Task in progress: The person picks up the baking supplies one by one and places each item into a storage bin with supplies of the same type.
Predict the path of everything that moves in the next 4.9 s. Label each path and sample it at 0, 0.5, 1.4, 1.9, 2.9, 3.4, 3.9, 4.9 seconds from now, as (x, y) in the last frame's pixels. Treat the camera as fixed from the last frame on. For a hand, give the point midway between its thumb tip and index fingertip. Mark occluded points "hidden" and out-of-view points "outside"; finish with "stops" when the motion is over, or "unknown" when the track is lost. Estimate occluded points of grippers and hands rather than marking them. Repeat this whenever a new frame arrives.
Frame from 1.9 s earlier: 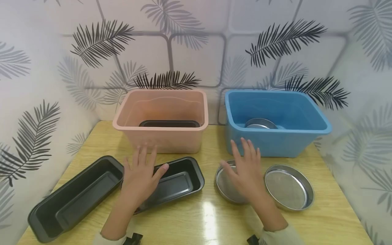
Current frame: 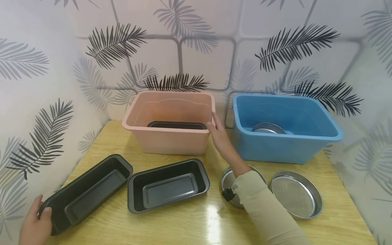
black rectangular loaf pan: (87, 194) (88, 194) (86, 184) (88, 163) (142, 112) (159, 107) (167, 108) (174, 116)
left hand: (56, 193) (61, 198) (58, 186) (59, 163) (112, 105) (134, 97) (144, 98) (157, 103)

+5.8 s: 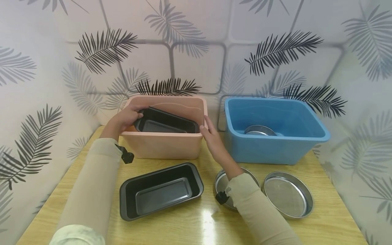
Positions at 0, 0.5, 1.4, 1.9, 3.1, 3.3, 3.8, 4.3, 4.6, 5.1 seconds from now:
left hand: (151, 112) (150, 112) (150, 111) (151, 107) (143, 132) (138, 141) (129, 159) (125, 175) (127, 178) (131, 178)

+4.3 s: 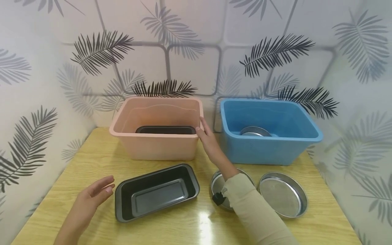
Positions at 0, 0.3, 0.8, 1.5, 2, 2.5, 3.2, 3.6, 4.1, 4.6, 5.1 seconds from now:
black rectangular loaf pan: (157, 193) (157, 193) (157, 193) (157, 192) (158, 192) (153, 187) (144, 176) (142, 167) (141, 151) (144, 131) (148, 120)
left hand: (120, 177) (123, 180) (127, 179) (133, 179) (132, 179) (129, 173) (120, 159) (118, 149) (117, 135) (118, 117) (124, 107)

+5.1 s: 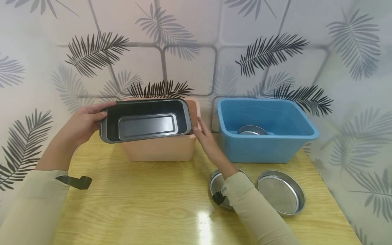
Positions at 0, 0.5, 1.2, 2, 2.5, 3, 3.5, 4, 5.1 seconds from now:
black rectangular loaf pan: (145, 121) (148, 116) (158, 121) (160, 125) (159, 126) (159, 128) (163, 131) stops
left hand: (121, 109) (126, 105) (138, 109) (144, 112) (145, 115) (143, 114) (143, 112) (145, 109) (161, 121)

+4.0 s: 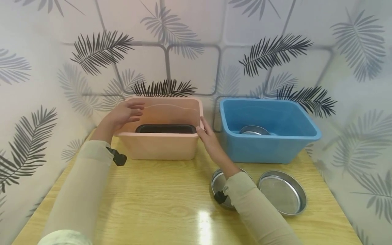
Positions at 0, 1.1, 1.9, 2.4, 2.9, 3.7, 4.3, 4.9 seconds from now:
round metal sieve: (230, 189) (230, 189) (230, 189) (230, 189) (235, 188) (237, 188) (229, 181) (227, 171)
left hand: (148, 108) (165, 120) (205, 153) (213, 165) (219, 173) (221, 175) (214, 167) (211, 160)
right hand: (200, 120) (209, 121) (268, 114) (302, 114) (304, 123) stops

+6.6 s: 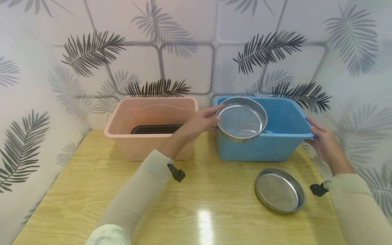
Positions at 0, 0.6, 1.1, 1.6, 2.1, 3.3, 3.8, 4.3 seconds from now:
round metal sieve: (241, 119) (245, 107) (252, 112) (257, 120) (256, 124) (255, 127) stops
left hand: (222, 112) (228, 102) (237, 105) (246, 112) (248, 118) (252, 109) (252, 124) (255, 144)

